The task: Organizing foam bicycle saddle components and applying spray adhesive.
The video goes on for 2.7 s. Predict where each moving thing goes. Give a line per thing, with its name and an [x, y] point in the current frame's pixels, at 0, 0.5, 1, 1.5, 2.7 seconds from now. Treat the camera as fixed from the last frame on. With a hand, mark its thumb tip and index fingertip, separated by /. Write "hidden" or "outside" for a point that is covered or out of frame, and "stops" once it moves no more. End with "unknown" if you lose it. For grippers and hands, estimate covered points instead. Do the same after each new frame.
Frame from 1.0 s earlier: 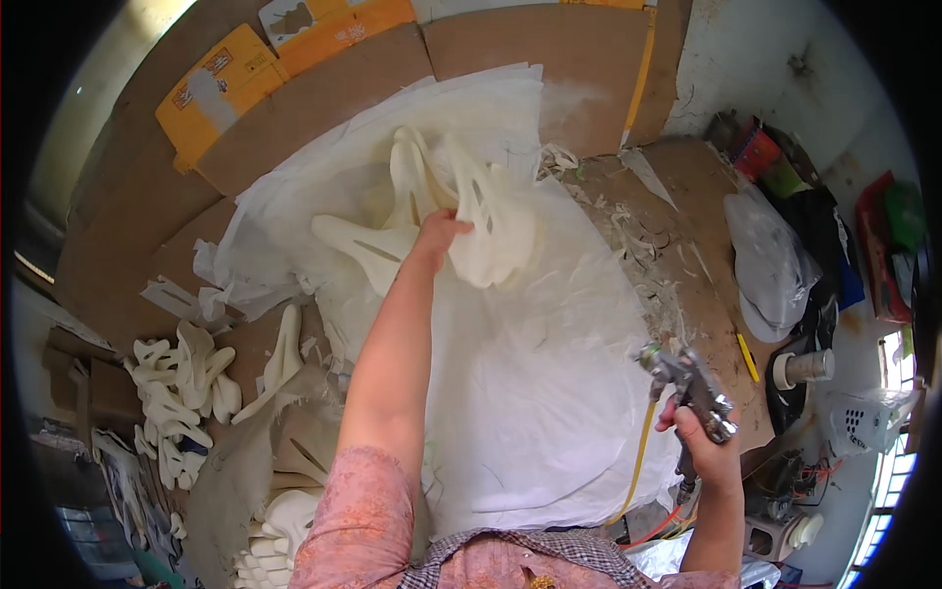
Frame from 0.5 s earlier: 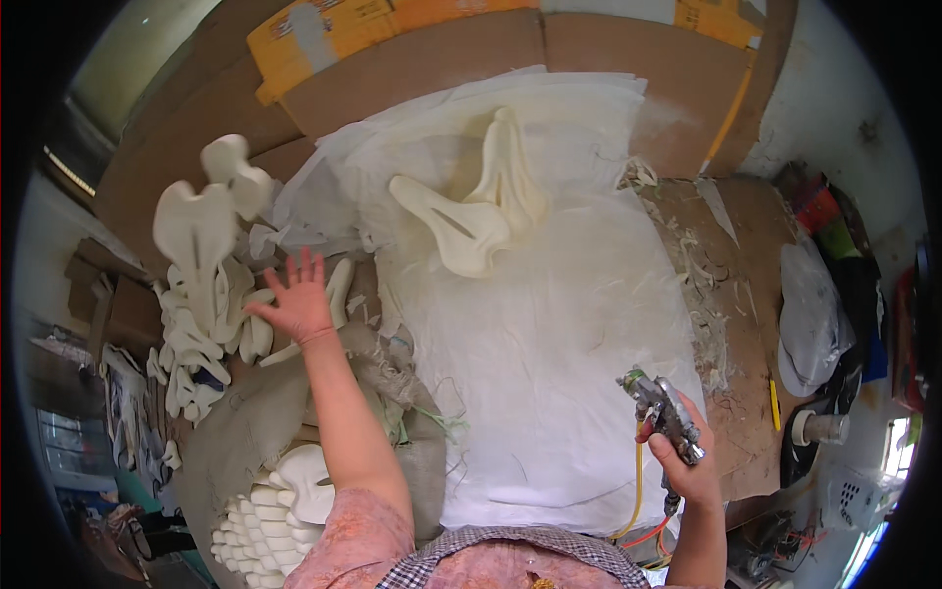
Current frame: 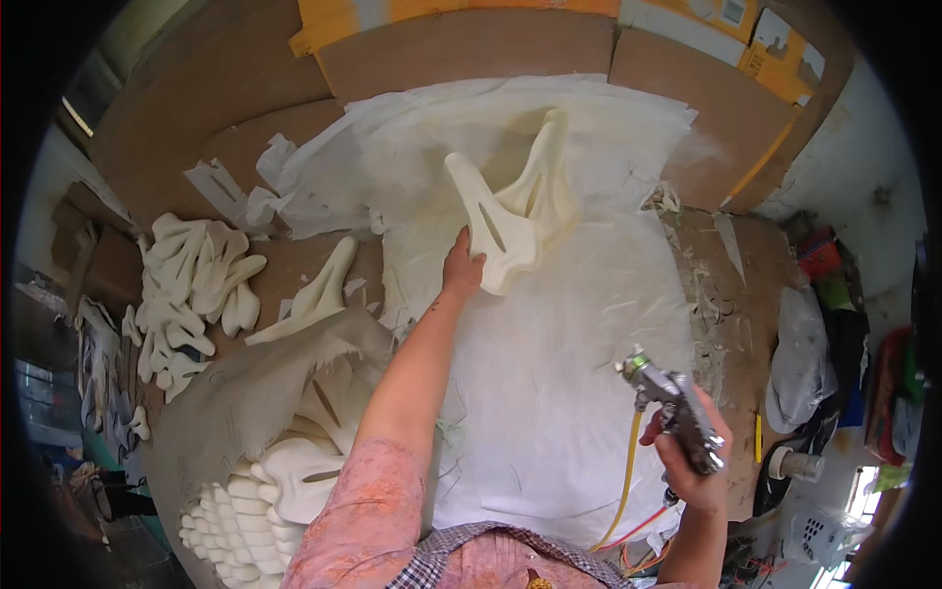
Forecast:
metal spray gun: [681, 415] [673, 428] [713, 421] [704, 411] [651, 437]
cream foam saddle: [495, 231] [437, 228] hidden hidden hidden
cream foam saddle: [542, 186] [542, 186] [538, 199] [484, 209] hidden
left hand: [483, 257]/[465, 226] [422, 253]/[417, 230] [510, 222]/[503, 201] [457, 235]/[454, 200] [258, 581]/[260, 571]
right hand: [655, 442]/[676, 387] [652, 450]/[684, 401] [692, 448]/[715, 398] [684, 433]/[711, 386] [529, 407]/[523, 384]

